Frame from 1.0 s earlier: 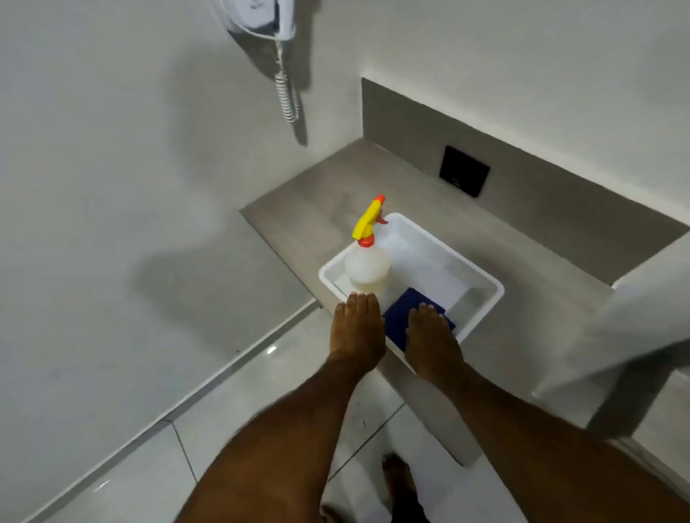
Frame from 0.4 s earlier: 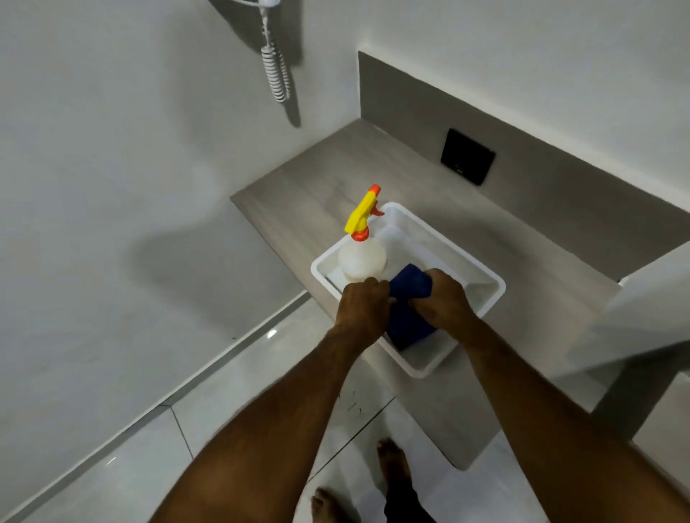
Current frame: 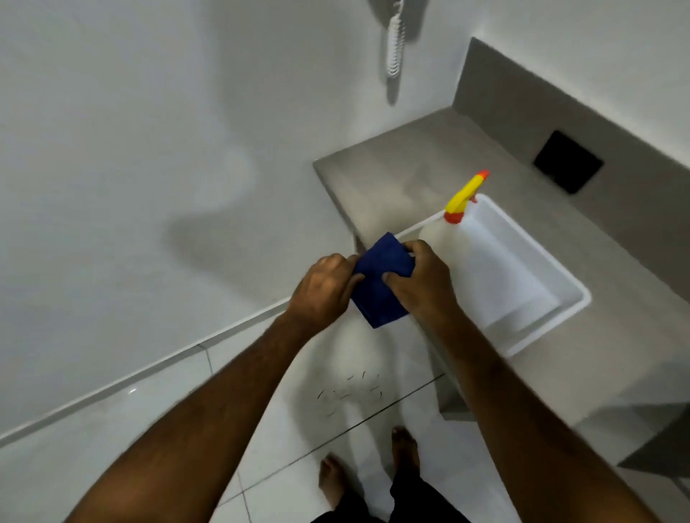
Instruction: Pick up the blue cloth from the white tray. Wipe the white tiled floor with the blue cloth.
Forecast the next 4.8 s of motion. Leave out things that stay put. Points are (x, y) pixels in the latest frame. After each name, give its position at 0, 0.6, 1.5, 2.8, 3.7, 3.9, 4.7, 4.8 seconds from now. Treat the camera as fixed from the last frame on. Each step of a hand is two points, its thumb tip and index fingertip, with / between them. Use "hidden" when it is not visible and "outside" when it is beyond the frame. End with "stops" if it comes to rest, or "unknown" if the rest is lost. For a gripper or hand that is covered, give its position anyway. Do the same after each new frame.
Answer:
blue cloth: (382, 280) (344, 386) (331, 375) (335, 403) (356, 382) (375, 367) (368, 406) (375, 405)
left hand: (356, 276)/(353, 263) (319, 409)/(306, 386) (322, 432)/(297, 396) (321, 431)/(294, 396) (325, 433)/(309, 385) stops
right hand: (385, 274)/(398, 249) (344, 385)/(346, 371) (324, 389)/(322, 371) (340, 410)/(324, 406) (349, 394)/(348, 377) (372, 379)/(366, 365) (363, 420)/(356, 403) (376, 416)/(364, 406)

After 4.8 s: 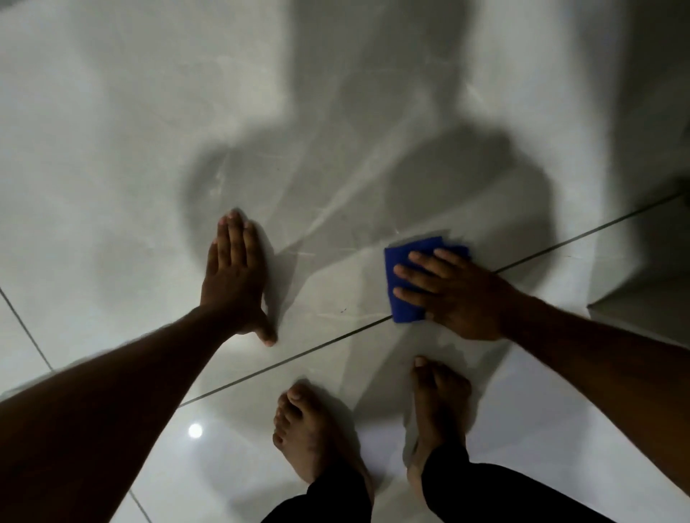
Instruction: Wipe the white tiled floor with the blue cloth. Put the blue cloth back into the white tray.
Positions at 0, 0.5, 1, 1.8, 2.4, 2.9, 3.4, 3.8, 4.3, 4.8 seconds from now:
blue cloth: (425, 279) (338, 293) (318, 276) (367, 283) (385, 282) (466, 161) (277, 297) (267, 317) hidden hidden
left hand: (283, 352)/(241, 219) (280, 349)/(224, 234) (284, 345)/(226, 230) (304, 333)/(234, 226) (314, 334)/(259, 214) (304, 336)/(219, 241) (270, 337)/(233, 270) (288, 345)/(226, 277) unknown
right hand: (424, 306)/(397, 282) (354, 310)/(316, 302) (342, 290)/(291, 285) (356, 321)/(344, 272) (356, 317)/(368, 266) (431, 190)/(456, 145) (247, 341)/(237, 294) (315, 352)/(318, 314) unknown

